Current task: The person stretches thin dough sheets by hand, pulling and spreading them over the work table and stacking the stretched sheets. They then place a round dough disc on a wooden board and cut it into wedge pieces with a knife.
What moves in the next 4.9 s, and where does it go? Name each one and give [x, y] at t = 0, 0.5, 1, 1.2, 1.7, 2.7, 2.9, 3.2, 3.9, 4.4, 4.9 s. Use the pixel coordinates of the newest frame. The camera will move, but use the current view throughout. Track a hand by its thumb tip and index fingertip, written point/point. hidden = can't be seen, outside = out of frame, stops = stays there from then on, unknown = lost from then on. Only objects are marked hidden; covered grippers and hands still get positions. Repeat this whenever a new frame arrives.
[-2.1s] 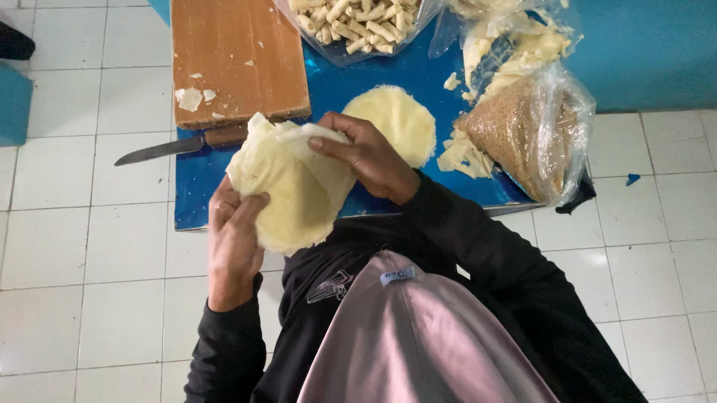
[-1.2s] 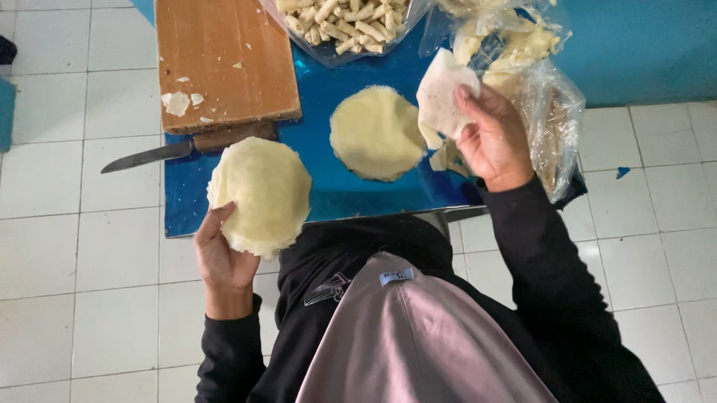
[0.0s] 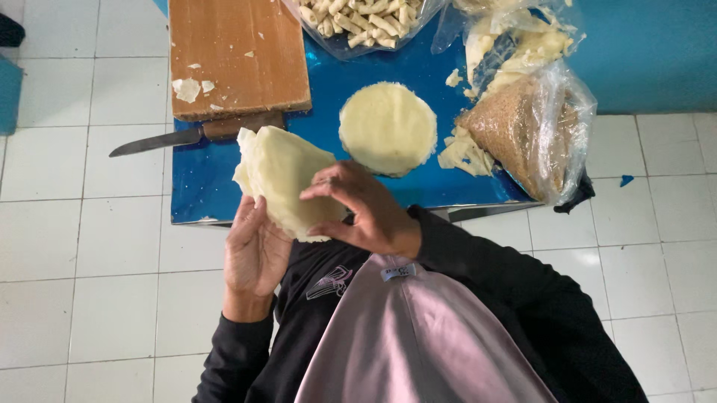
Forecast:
stack of round dough sheets: [287, 181] [288, 178] [289, 186] [285, 189] [287, 189] [298, 188] [291, 178] [302, 189] [285, 178] [283, 185] [272, 181]
thin round dough sheet: hidden [305, 167] [305, 163] [305, 160] [308, 160] [325, 169] [315, 159] [322, 172] [324, 175] [331, 179] [331, 177]
left hand: [257, 199]/[266, 171] [307, 209]/[289, 166] [308, 196]/[290, 164] [309, 197]/[290, 163] [301, 196]/[291, 163] [300, 198]/[292, 165] [314, 190]/[279, 166] [291, 192]/[286, 160] [282, 174]/[266, 179] [275, 183]/[260, 189] [251, 179]/[240, 192]
right hand: [314, 231]/[311, 196] [317, 208]/[319, 202] [323, 192]/[315, 187] [316, 189]/[314, 183] [318, 189]/[314, 192] [350, 161]/[340, 168] [322, 174]/[318, 166] [328, 168]/[335, 164] [353, 166]/[338, 158] [354, 158]/[339, 151] [370, 161]/[344, 154]

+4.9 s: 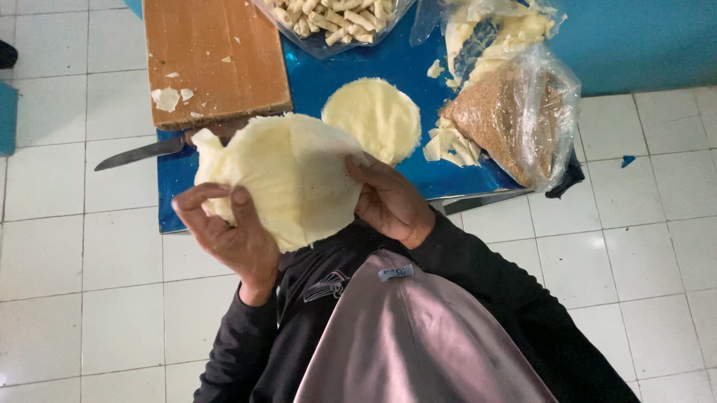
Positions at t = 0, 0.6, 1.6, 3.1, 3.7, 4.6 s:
stack of round dough sheets: [260, 185] [264, 193] [279, 202] [279, 205] [260, 195] [279, 175]
thin round dough sheet: [319, 177] [418, 145] [373, 121] [371, 121] [371, 121] hidden
thin round dough sheet: hidden hidden hidden [371, 194] [442, 70] [372, 121]
left hand: [238, 183]/[228, 197] [200, 186]/[201, 184] [235, 187]/[237, 168] [236, 186]/[248, 157] [210, 193]/[221, 160] [250, 190]/[244, 157]
right hand: [357, 158]/[332, 153] [467, 123]/[452, 111] [371, 179]/[355, 152] [402, 156]/[376, 160] [439, 100]/[431, 77] [362, 175]/[350, 132]

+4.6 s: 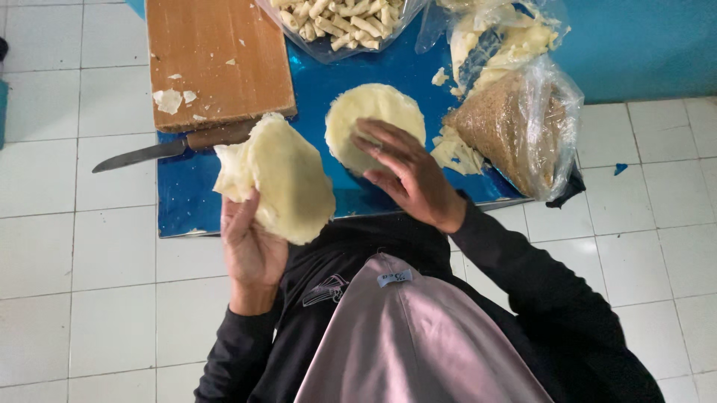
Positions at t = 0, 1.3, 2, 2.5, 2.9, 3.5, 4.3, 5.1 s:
stack of round dough sheets: [280, 179] [277, 180] [275, 178] [276, 181] [276, 179] [283, 176] [284, 176] [267, 203]
thin round dough sheet: hidden [333, 190] [435, 90] [375, 125] stops
thin round dough sheet: hidden hidden hidden hidden hidden [302, 171] [323, 183] [333, 203]
left hand: [251, 194]/[245, 160] [250, 219]/[235, 172] [227, 195]/[246, 161] [223, 195]/[245, 167] [239, 199]/[254, 168] [281, 193]/[279, 164] [299, 200]/[280, 168] [245, 195]/[244, 156]
right hand: [364, 181]/[353, 138] [355, 175]/[333, 171] [462, 81]/[444, 72] [381, 158]/[363, 144] [352, 181]/[344, 154] [313, 191]/[313, 186] [320, 174]/[319, 161] [359, 171]/[337, 168]

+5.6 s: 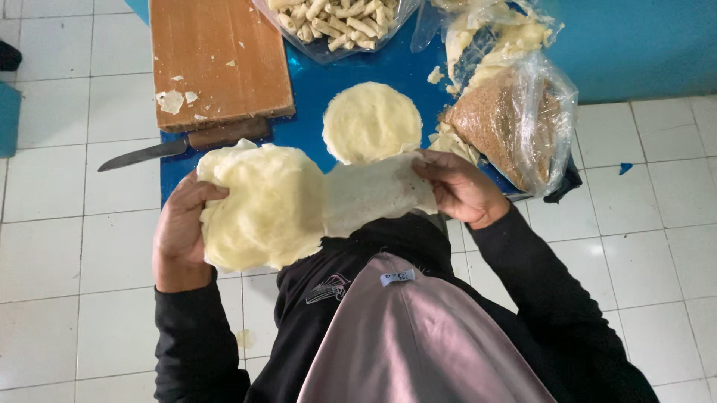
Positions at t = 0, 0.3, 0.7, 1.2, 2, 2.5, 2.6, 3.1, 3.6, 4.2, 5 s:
stack of round dough sheets: [261, 206] [249, 191] [261, 185] [268, 180] [294, 175] [287, 167] [292, 165] [290, 154] [288, 150] [256, 163] [268, 179]
thin round dough sheet: [376, 193] [457, 108] [373, 123] [372, 125] [374, 121] [374, 121] [374, 121] [374, 121] [374, 121] [374, 121] hidden
thin round dough sheet: hidden hidden hidden hidden [318, 161] [334, 170] [336, 172] [341, 168] [338, 176] [375, 167] [374, 126]
left hand: [223, 190]/[238, 159] [210, 188]/[222, 156] [232, 196]/[229, 161] [240, 197]/[235, 162] [313, 188]/[294, 159] [289, 178]/[269, 155] [299, 177]/[281, 157] [297, 182]/[273, 156] [295, 175]/[278, 156] [220, 172]/[215, 138] [235, 182]/[237, 156]
right hand: [423, 162]/[408, 162] [473, 91]/[458, 80] [373, 148]/[363, 134] [357, 167]/[351, 146] [335, 169]/[328, 167] [364, 152]/[340, 151] [374, 147]/[338, 152] [364, 173]/[346, 148] [357, 168]/[342, 156] [421, 155]/[414, 149] [381, 161]/[361, 137]

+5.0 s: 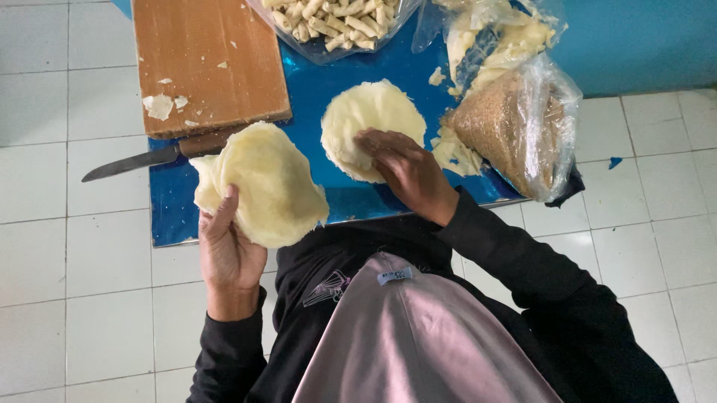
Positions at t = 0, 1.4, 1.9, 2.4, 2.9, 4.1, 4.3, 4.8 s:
stack of round dough sheets: [263, 185] [277, 172] [280, 171] [293, 172] [291, 173] [295, 170] [287, 169] [286, 183]
thin round dough sheet: hidden hidden hidden hidden hidden [318, 178] [315, 178] [317, 159]
left hand: [229, 189]/[231, 162] [256, 187]/[261, 159] [293, 188]/[269, 161] [314, 184]/[284, 154] [276, 183]/[276, 160] [308, 193]/[276, 158] [294, 196]/[264, 162] [294, 187]/[233, 159]
right hand: [379, 163]/[359, 139] [300, 204]/[303, 158] [317, 178]/[308, 170] [321, 168]/[311, 167] [310, 214]/[306, 183] [327, 182]/[329, 180] [342, 170]/[334, 172] [330, 179]/[328, 177]

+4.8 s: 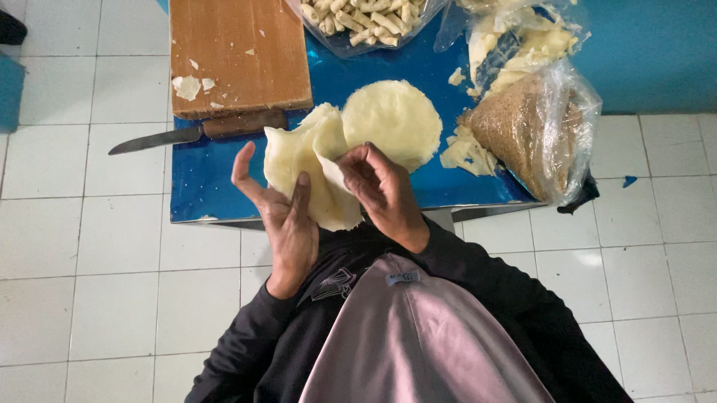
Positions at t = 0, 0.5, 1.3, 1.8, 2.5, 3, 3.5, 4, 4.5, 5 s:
stack of round dough sheets: [303, 168] [277, 156] [257, 154] stops
thin round dough sheet: [333, 151] [346, 146] [313, 151] [321, 157] [329, 174] [335, 174] [333, 170] [346, 178] [349, 162] [343, 153]
left hand: [309, 176]/[252, 144] [260, 165]/[221, 127] [302, 161]/[296, 167] [317, 166]/[305, 171] [318, 164]/[309, 151] [322, 154]/[322, 149] [299, 157]/[302, 151] [336, 150]/[317, 151] [336, 144]/[334, 137] [304, 151]/[307, 153]
right hand: [344, 172]/[342, 169] [389, 136]/[367, 124] [319, 163]/[320, 160] [336, 147]/[321, 145] [334, 158]/[335, 155] [359, 149]/[340, 140] [357, 146]/[348, 146] [360, 153]/[351, 156] [361, 152]/[349, 142] [368, 133]/[363, 144]

